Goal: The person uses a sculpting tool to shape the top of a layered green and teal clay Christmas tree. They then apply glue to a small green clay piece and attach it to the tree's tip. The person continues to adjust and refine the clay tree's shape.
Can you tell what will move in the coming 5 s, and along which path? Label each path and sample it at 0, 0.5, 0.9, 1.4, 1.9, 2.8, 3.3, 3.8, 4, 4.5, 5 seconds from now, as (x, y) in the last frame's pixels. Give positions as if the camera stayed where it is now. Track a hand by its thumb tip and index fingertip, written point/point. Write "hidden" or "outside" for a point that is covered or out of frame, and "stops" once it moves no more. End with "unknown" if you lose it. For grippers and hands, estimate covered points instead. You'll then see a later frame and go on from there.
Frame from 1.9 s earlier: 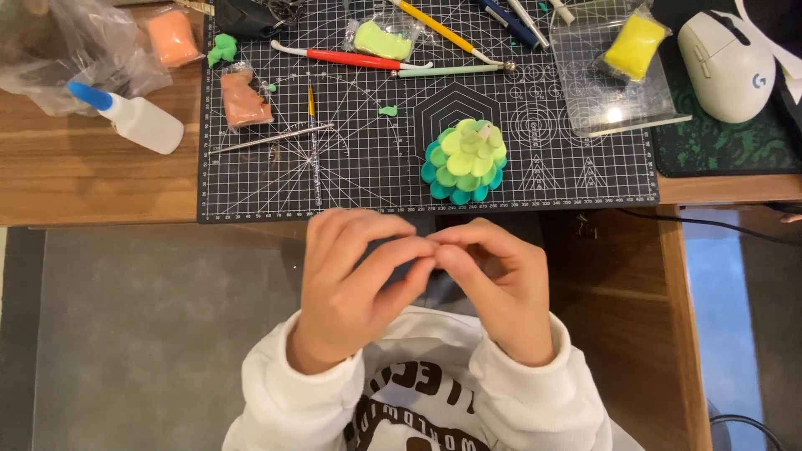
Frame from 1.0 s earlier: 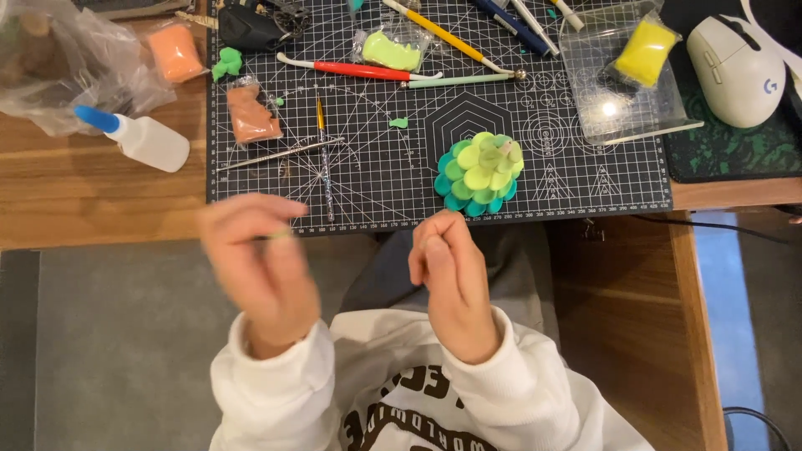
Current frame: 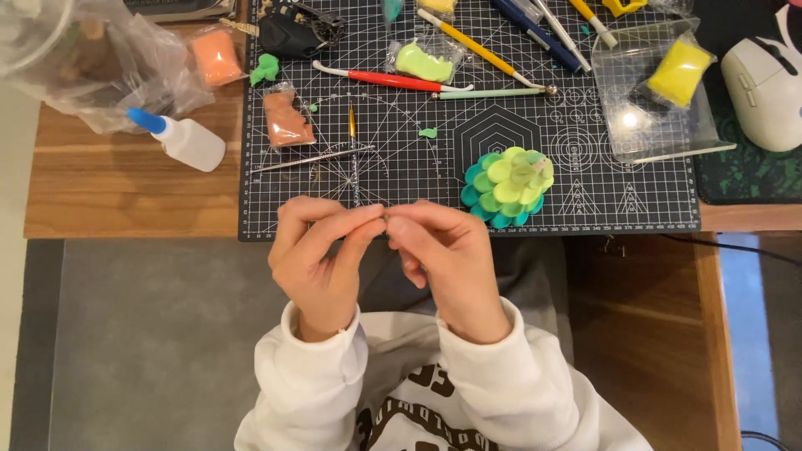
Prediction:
left hand: (379, 215)/(374, 210) (388, 214)/(391, 211) (334, 200)/(344, 216) (365, 178)/(363, 176) (395, 208)/(412, 191) (322, 214)/(339, 213) (353, 195)/(357, 210) (412, 238)/(435, 247) (434, 253)/(455, 266) (302, 252)/(386, 169) (266, 290)/(352, 169)
right hand: (392, 223)/(382, 216) (402, 210)/(391, 218) (419, 155)/(418, 170) (438, 134)/(397, 118) (414, 218)/(399, 206) (417, 198)/(414, 215) (430, 156)/(395, 147) (432, 259)/(431, 231) (445, 262)/(450, 247) (434, 356)/(408, 313) (424, 421)/(407, 318)

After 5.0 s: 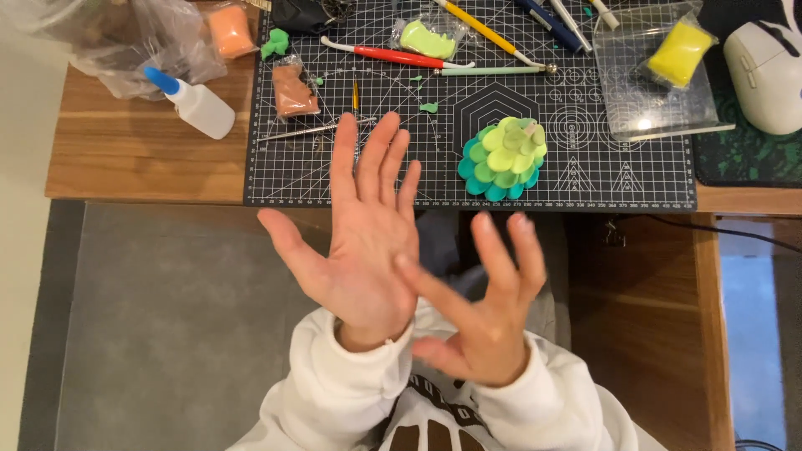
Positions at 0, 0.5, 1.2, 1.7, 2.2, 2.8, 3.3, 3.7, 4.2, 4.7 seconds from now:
layered green and teal clay tree: (503, 157) (503, 157) (503, 157) (503, 157) (503, 157) (502, 159) (529, 152) (493, 184) (470, 208) (470, 216)
small green clay piece: hidden (403, 249) (419, 254) (431, 254) (556, 168) (555, 150) (653, 131) (642, 162) (612, 202) (570, 201)
left hand: (271, 218)/(356, 116) (285, 207)/(369, 117) (308, 202)/(394, 117) (333, 208)/(417, 121) (354, 219)/(417, 178) (375, 210)/(432, 177) (395, 164)/(464, 150) (381, 191)/(454, 129) (354, 257)/(399, 134) (357, 282)/(398, 143)
right hand: (413, 353)/(402, 262) (432, 289)/(407, 247) (431, 259)/(425, 248) (438, 252)/(437, 248) (568, 161)/(565, 161) (573, 143)/(566, 141) (671, 128)/(657, 127) (654, 164)/(639, 166) (621, 197)/(624, 195) (579, 202)/(588, 193)

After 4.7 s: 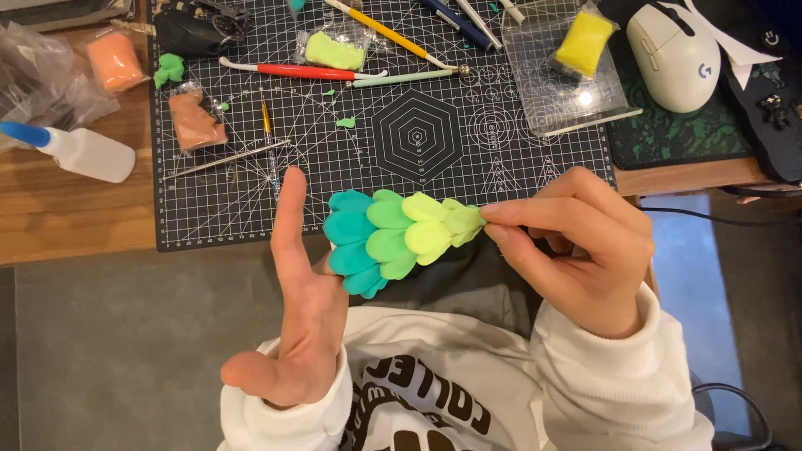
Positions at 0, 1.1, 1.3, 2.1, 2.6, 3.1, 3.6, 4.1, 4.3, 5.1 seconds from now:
layered green and teal clay tree: (396, 236) (383, 242) (381, 243) (374, 247) (375, 246) (374, 245) (371, 243) (371, 242) (371, 241) (368, 255)
small green clay piece: (481, 217) hidden hidden (443, 236) (448, 239) (444, 241) (444, 243) (446, 245) (446, 245) (455, 273)
left hand: (226, 366)/(289, 182) (178, 334)/(285, 166) (175, 317)/(293, 164) (157, 308)/(289, 165) (158, 311)/(290, 166) (154, 318)/(286, 165) (152, 327)/(282, 163) (157, 332)/(280, 164) (156, 337)/(280, 165) (184, 400)/(244, 202)
right hand: (491, 216)/(496, 208) (491, 242)/(480, 221) (479, 244)/(470, 218) (478, 233)/(475, 224) (478, 236)/(469, 240) (476, 241)/(463, 245) (470, 250)/(463, 248) (468, 252)/(465, 253) (466, 256)/(467, 254) (486, 301)/(516, 269)

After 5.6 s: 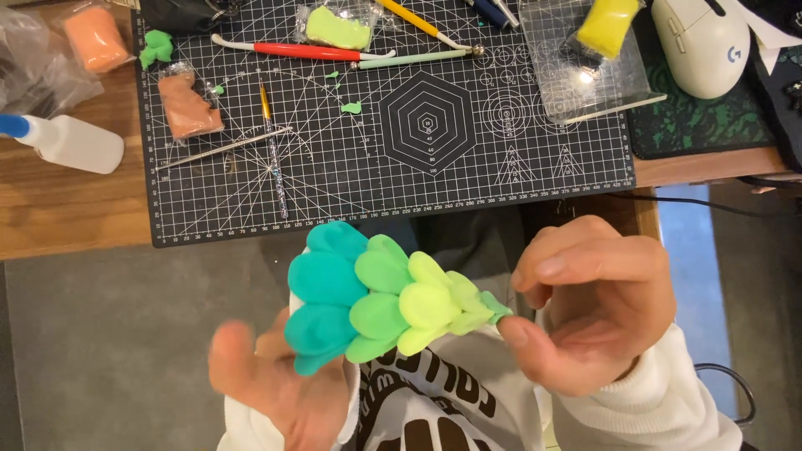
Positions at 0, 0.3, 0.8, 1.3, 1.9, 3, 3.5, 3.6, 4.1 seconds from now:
layered green and teal clay tree: (386, 301) (387, 299) (302, 262) (122, 250) (149, 247) (132, 250) (132, 247) (134, 246) (128, 242)
small green clay piece: (495, 306) (492, 290) (416, 255) (64, 185) (107, 182) (123, 167) (124, 165) (126, 166) (115, 160)
left hand: (255, 381)/(307, 291) (260, 353)/(343, 291) (195, 385)/(146, 288) outside outside outside outside/(2, 249) outside/(6, 247) outside
right hand: (508, 316)/(550, 268) (500, 296)/(547, 247) (531, 217)/(560, 192) (457, 143)/(459, 158) (465, 151)/(472, 178) (341, 75)/(324, 59) (314, 81)/(313, 80) (324, 88)/(314, 82) (327, 80)/(298, 66)

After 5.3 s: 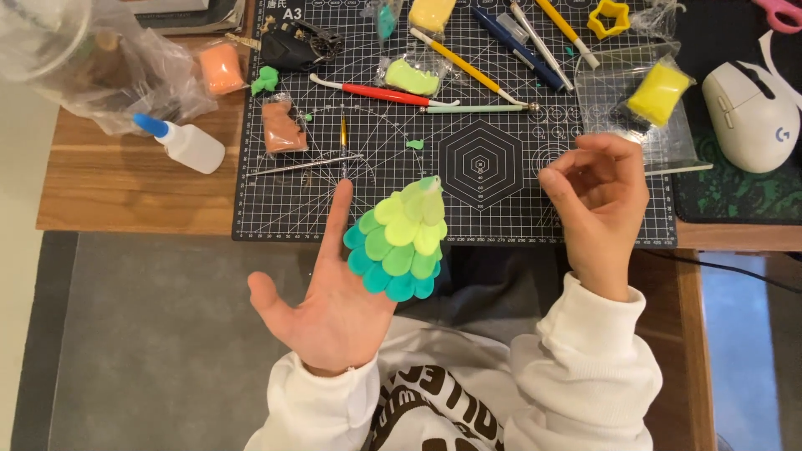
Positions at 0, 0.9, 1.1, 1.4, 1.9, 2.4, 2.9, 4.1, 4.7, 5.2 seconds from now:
layered green and teal clay tree: (401, 242) (376, 229) (368, 223) (356, 219) (354, 217) (363, 216) (356, 213) (286, 217) (297, 214) (297, 214)
small green clay piece: (427, 184) (422, 171) (412, 164) (399, 161) (394, 161) (403, 161) (395, 157) (319, 155) stops
flat green clay scrap: (416, 144) (416, 144) (416, 144) (416, 144) (416, 144) (416, 144) (416, 144) hidden (424, 176) (431, 176)
left hand: (254, 273)/(344, 184) (247, 331)/(291, 186) (240, 324)/(283, 184) (231, 316)/(280, 182) (227, 309)/(280, 182) (236, 307)/(290, 181) (229, 305)/(282, 179) (152, 318)/(218, 186) (168, 320)/(229, 188) (167, 318)/(228, 188)
right hand: (545, 168)/(582, 149) (547, 162)/(580, 137) (518, 173)/(519, 148) (540, 173)/(537, 146) (493, 196)/(509, 158) (482, 205)/(512, 149) (480, 210)/(509, 150) (410, 163)/(413, 161) (428, 174)/(440, 193) (441, 169)/(438, 168)

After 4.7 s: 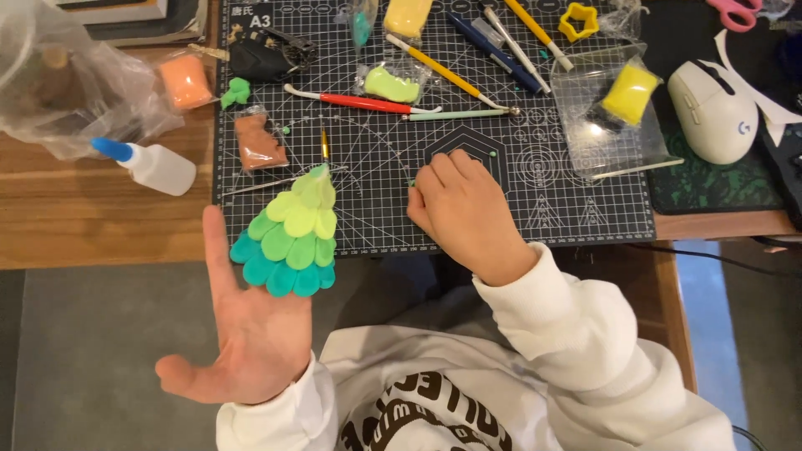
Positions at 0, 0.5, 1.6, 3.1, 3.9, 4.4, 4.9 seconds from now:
layered green and teal clay tree: (289, 234) (289, 234) (291, 236) (320, 231) (341, 232) stops
small green clay piece: (318, 170) (314, 171) (318, 175) (349, 173) (374, 175) stops
flat green clay scrap: (412, 183) (420, 182) hidden (451, 175) stops
left hand: (160, 365)/(212, 211) (157, 363)/(210, 211) (160, 356)/(215, 209) (194, 346)/(246, 203) (218, 338)/(260, 199) (218, 346)/(245, 206) (220, 342)/(252, 202)
right hand: (417, 181)/(432, 199) (431, 175)/(427, 174) (409, 176)/(411, 169) (479, 187)/(497, 153) (472, 196)/(493, 158) (481, 195)/(509, 145) (485, 186)/(504, 151)

